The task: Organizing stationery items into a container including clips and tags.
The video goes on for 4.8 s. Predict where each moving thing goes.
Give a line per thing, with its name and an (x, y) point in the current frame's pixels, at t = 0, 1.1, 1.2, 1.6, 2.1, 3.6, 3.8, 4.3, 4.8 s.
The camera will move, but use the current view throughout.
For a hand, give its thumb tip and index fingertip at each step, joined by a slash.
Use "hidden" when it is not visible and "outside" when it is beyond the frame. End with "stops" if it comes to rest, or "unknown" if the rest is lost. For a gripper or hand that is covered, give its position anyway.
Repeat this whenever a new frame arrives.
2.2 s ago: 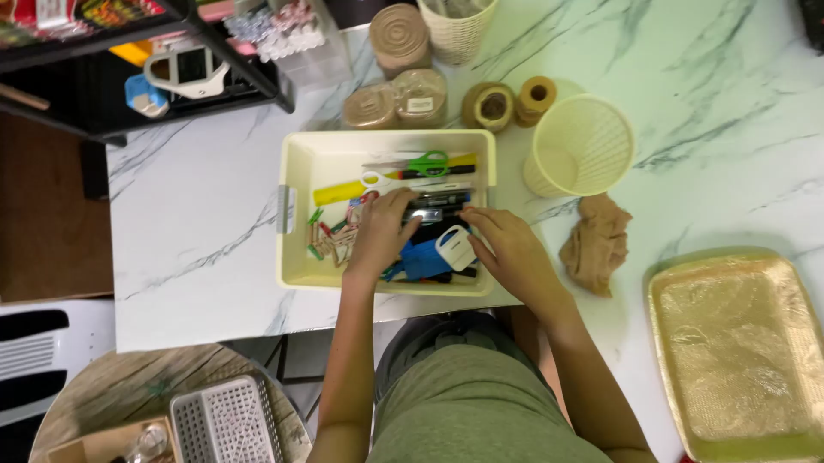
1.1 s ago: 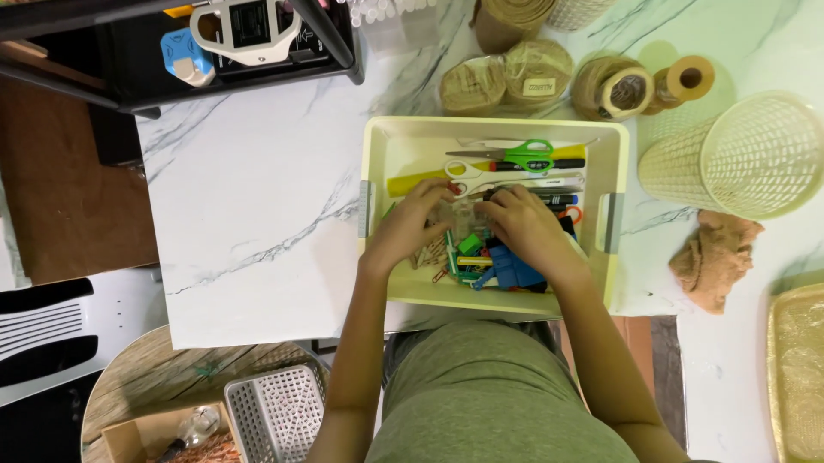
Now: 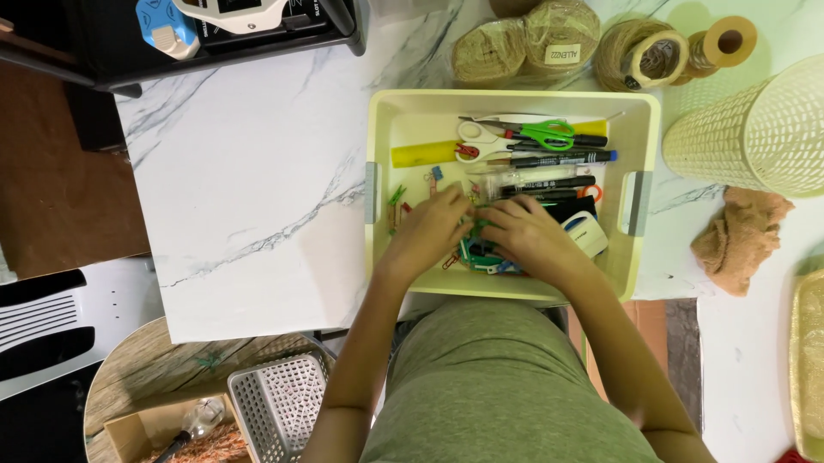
wide white paper tag: hidden hidden hidden hidden hidden (294, 315) (307, 300) stops
left hand: (471, 226)/(467, 215) (472, 207)/(479, 185) (465, 206)/(470, 186) (458, 218)/(457, 204) (464, 237)/(464, 223) (304, 325)/(296, 321) (314, 306)/(297, 303) (323, 298)/(322, 297) (313, 303)/(312, 301)
right hand: (495, 253)/(481, 232) (512, 248)/(503, 240) (506, 254)/(498, 238) (500, 255)/(487, 226) (492, 254)/(476, 226) (316, 321)/(300, 323) (318, 303)/(298, 312) stops

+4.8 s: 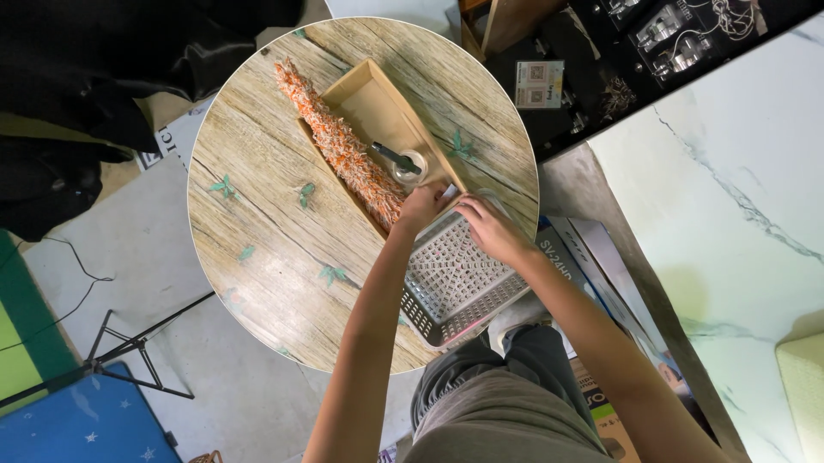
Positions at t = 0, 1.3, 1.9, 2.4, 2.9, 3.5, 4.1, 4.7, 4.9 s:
wide white paper tag: (449, 192) (807, 412) outside outside outside outside outside outside outside
left hand: (447, 199)/(445, 193) (796, 417)/(821, 395) outside outside outside outside outside outside outside
right hand: (473, 227)/(457, 208) outside/(812, 405) outside outside outside outside outside outside outside

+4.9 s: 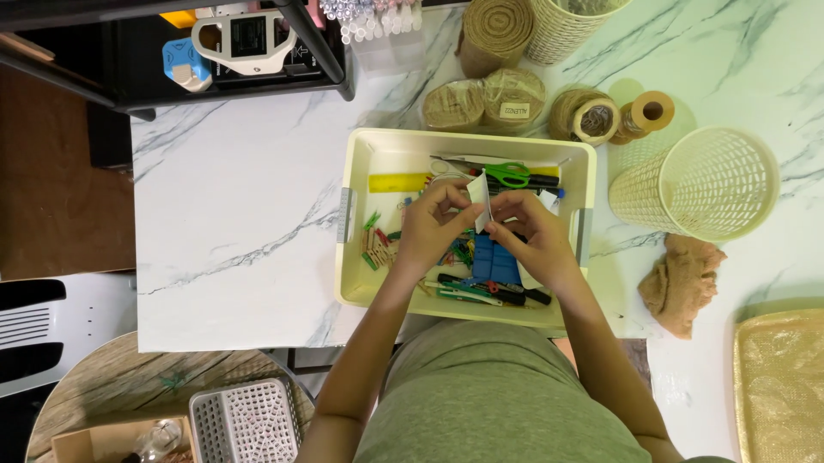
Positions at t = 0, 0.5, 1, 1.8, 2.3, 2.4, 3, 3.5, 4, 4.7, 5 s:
wide white paper tag: (479, 203) (474, 201) (423, 196) (369, 201) (380, 205) (385, 208) (408, 220) (418, 224) stops
mini wooden clothespin: hidden hidden hidden hidden hidden (406, 234) (418, 197) (425, 197) stops
left hand: (477, 209)/(466, 208) (477, 210)/(467, 208) (423, 194)/(415, 188) (367, 196)/(365, 183) (380, 200)/(380, 185) (385, 199)/(386, 186) (401, 208)/(394, 200) (404, 211)/(404, 201) stops
right hand: (489, 230)/(492, 206) (485, 236)/(484, 213) (491, 220)/(499, 198) (408, 275)/(402, 271) (416, 241)/(407, 237) (418, 236)/(408, 231) (435, 194)/(441, 185) (438, 195)/(453, 192) stops

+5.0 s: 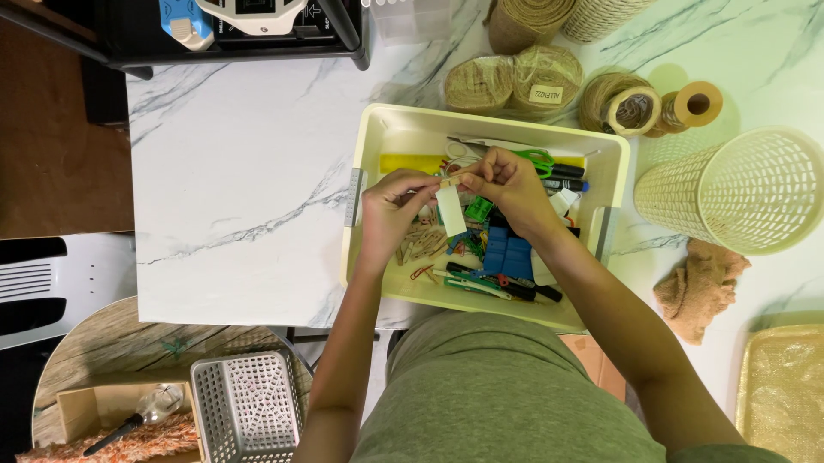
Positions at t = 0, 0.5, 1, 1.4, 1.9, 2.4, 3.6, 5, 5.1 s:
wide white paper tag: (451, 208) (440, 198) (420, 180) (424, 173) (426, 174) (470, 177) (464, 188) (468, 194) (470, 194)
mini wooden clothespin: (456, 179) (448, 175) (421, 148) (425, 143) (428, 143) hidden hidden (473, 163) (474, 164)
mini wooden clothespin: hidden hidden hidden hidden hidden (475, 193) (471, 198) (491, 181) (491, 181)
left hand: (434, 190)/(438, 178) (439, 191)/(436, 168) (415, 165)/(412, 158) (418, 166)/(416, 150) (422, 166)/(415, 150) (472, 198)/(473, 178) (474, 207)/(471, 191) (465, 188)/(460, 160) (467, 188)/(464, 159)
right hand: (468, 178)/(489, 180) (470, 173)/(487, 175) (440, 242)/(433, 238) (439, 234)/(430, 226) (440, 233)/(441, 224) (491, 206)/(484, 192) (477, 212)/(486, 196) (508, 183)/(523, 179) (508, 184)/(526, 181)

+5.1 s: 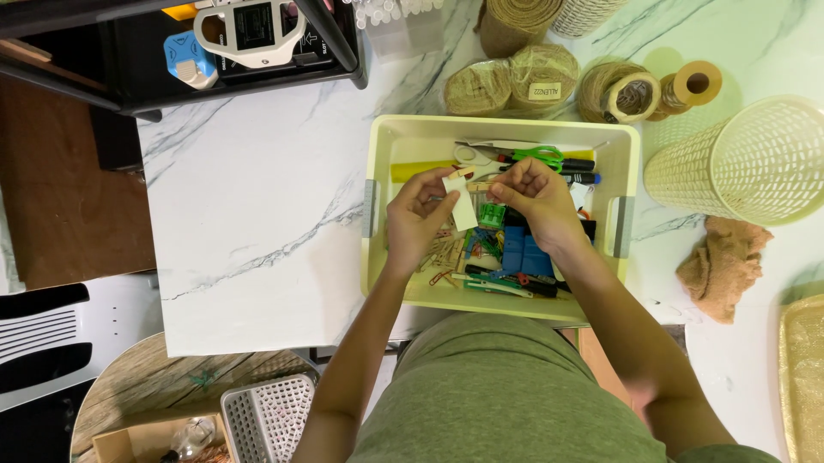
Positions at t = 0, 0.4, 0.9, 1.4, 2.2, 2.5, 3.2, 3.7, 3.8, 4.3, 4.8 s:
wide white paper tag: (461, 202) (469, 211) (473, 213) (472, 212) (475, 212) (473, 214) (474, 217) (445, 191) (442, 188) (447, 185) (438, 181)
mini wooden clothespin: (461, 172) (482, 182) (482, 185) (481, 184) (484, 182) (482, 183) (482, 187) (447, 163) (444, 158) (439, 155) (435, 153)
mini wooden clothespin: (482, 188) (484, 192) (484, 194) (482, 193) (485, 192) (483, 192) (484, 195) (451, 170) (448, 165) (443, 162) (439, 160)
left hand: (457, 196)/(451, 169) (467, 203)/(467, 174) (472, 205)/(471, 175) (471, 204)/(468, 172) (469, 201)/(469, 170) (469, 201)/(468, 172) (471, 205)/(470, 175) (440, 182)/(434, 157) (437, 179)/(430, 155) (437, 178)/(430, 154) (429, 175)/(416, 151)
right hand: (498, 188)/(515, 183) (501, 189)/(525, 186) (500, 192)/(526, 188) (497, 193)/(526, 189) (499, 191)/(526, 188) (499, 191)/(529, 188) (499, 195)/(528, 190) (474, 212)/(478, 204) (459, 235)/(458, 225) (459, 240)/(445, 227) (499, 185)/(504, 178)

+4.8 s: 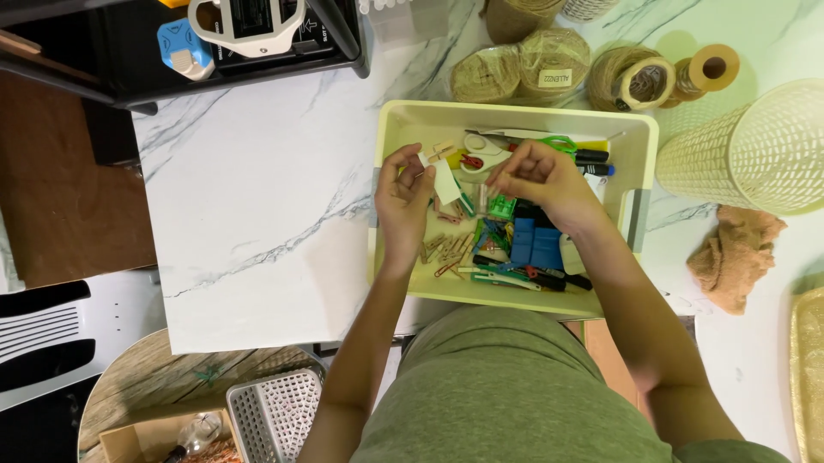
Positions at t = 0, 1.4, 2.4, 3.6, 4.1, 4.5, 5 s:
wide white paper tag: (442, 177) (446, 168) (458, 181) (455, 139) (464, 146) (471, 146) (471, 149)
mini wooden clothespin: (439, 149) hidden hidden (446, 170) (464, 180) stops
mini wooden clothespin: (443, 156) hidden hidden (443, 174) (462, 184) stops
mini wooden clothespin: (493, 188) (491, 168) (540, 145) (497, 165) (492, 166) stops
left hand: (432, 171)/(420, 147) (437, 176)/(431, 155) (471, 190)/(470, 173) (454, 174)/(446, 164) (473, 183)/(459, 178) (477, 185)/(465, 181) (479, 186)/(466, 183)
right hand: (503, 181)/(508, 174) (495, 182)/(489, 171) (538, 161)/(536, 160) (515, 165)/(547, 168) (513, 162)/(543, 170) (508, 165)/(539, 172) (505, 168)/(538, 174)

